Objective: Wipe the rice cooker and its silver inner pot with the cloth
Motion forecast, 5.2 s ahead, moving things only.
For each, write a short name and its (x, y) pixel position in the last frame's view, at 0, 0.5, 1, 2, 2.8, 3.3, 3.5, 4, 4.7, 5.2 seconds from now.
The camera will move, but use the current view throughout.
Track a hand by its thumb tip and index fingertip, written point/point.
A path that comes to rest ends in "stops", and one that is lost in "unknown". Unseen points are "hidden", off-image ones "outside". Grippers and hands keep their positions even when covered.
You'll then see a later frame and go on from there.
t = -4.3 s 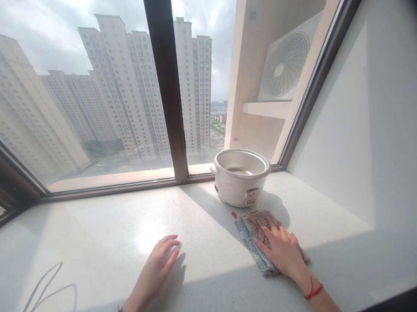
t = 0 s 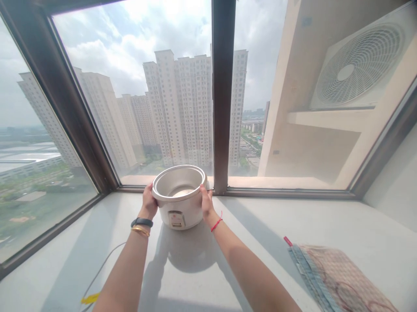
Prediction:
checked patterned cloth: (336, 280) (336, 280) (355, 291) (162, 283) (170, 269) stops
left hand: (154, 184)/(159, 185) (240, 246)/(239, 239) outside/(313, 254) (154, 252)/(152, 235) (215, 236)/(215, 248) (208, 234)/(206, 237) (212, 237)/(209, 239) (211, 237)/(210, 241) (210, 237)/(209, 239) (205, 234)/(202, 234)
right hand: (202, 185)/(202, 185) (323, 252)/(325, 248) (346, 270)/(345, 272) (184, 282)/(187, 261) (295, 234)/(289, 249) (284, 238)/(285, 251) (279, 240)/(281, 251) (273, 249)/(274, 258) (271, 257)/(267, 255) (271, 257)/(267, 256)

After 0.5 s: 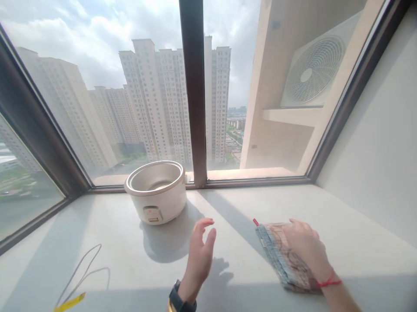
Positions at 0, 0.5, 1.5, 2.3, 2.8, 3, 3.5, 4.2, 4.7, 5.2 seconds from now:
checked patterned cloth: (291, 255) (296, 253) (134, 276) (138, 259) stops
left hand: (210, 231)/(211, 225) (316, 280)/(273, 231) (130, 250)/(128, 234) (189, 225)/(191, 237) (184, 225)/(183, 228) (187, 227)/(186, 230) (187, 227)/(187, 231) (185, 227)/(186, 230) (181, 226)/(179, 226) (187, 229)/(188, 231)
right hand: (282, 228)/(284, 225) (294, 239)/(295, 241) (160, 272)/(163, 253) (258, 216)/(255, 229) (250, 220)/(252, 231) (247, 222)/(249, 232) (242, 232)/(243, 239) (241, 238)/(239, 238) stops

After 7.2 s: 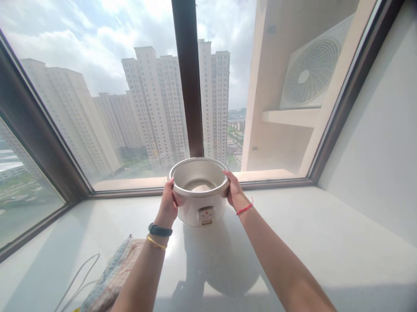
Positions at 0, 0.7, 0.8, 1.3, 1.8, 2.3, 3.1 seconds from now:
white rice cooker body: (200, 203) (219, 203) stops
silver inner pot: (199, 178) (218, 181) stops
checked patterned cloth: (119, 276) (119, 276) (119, 276) (119, 276) (129, 281) (192, 241) (275, 217)
left hand: (173, 178)/(180, 178) (196, 182)/(199, 181) (196, 182)/(199, 181) (163, 214)/(164, 212) (122, 255)/(118, 260) (175, 224)/(174, 222) (215, 183)/(202, 174)
right hand: (223, 170)/(219, 171) (239, 173)/(234, 173) (239, 173)/(234, 173) (250, 188)/(254, 184) (125, 257)/(135, 255) (204, 228)/(200, 220) (290, 208)/(283, 202)

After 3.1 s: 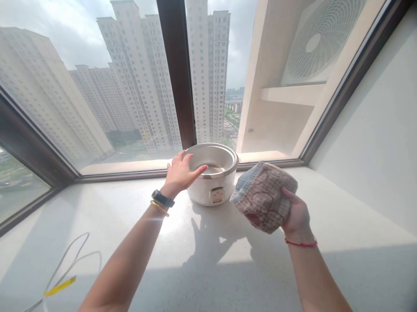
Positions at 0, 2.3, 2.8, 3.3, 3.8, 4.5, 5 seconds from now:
silver inner pot: (211, 161) (182, 171) (176, 174) (170, 239) (170, 281) (205, 254) (216, 248)
checked patterned cloth: (264, 197) hidden hidden (202, 223) (206, 260) hidden hidden
left hand: (204, 165)/(191, 155) (154, 211)/(141, 189) (149, 229)/(126, 203) (133, 293)/(121, 262) outside/(136, 280) (181, 296)/(174, 257) (194, 281)/(181, 247)
right hand: (279, 188)/(272, 182) (154, 204)/(147, 204) (192, 194)/(193, 177) (197, 227)/(183, 198) (193, 291)/(190, 256) (208, 204)/(184, 200) (169, 274)/(185, 225)

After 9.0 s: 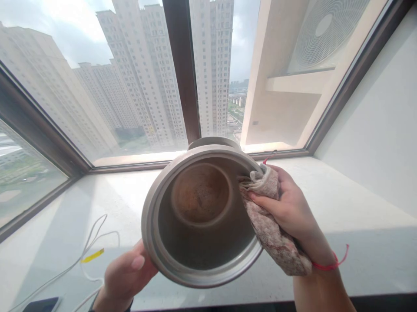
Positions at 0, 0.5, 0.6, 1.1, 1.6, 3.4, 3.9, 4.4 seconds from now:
silver inner pot: (204, 214) (198, 186) (198, 184) (199, 201) (192, 202) (186, 205) (200, 220) (215, 236)
checked patterned cloth: (270, 218) (233, 226) (223, 233) (250, 234) (222, 231) hidden hidden (276, 244)
right hand: (247, 192)/(256, 169) (234, 201)/(251, 192) (231, 205)/(246, 199) (240, 198)/(247, 190) (225, 226)/(234, 193) unknown

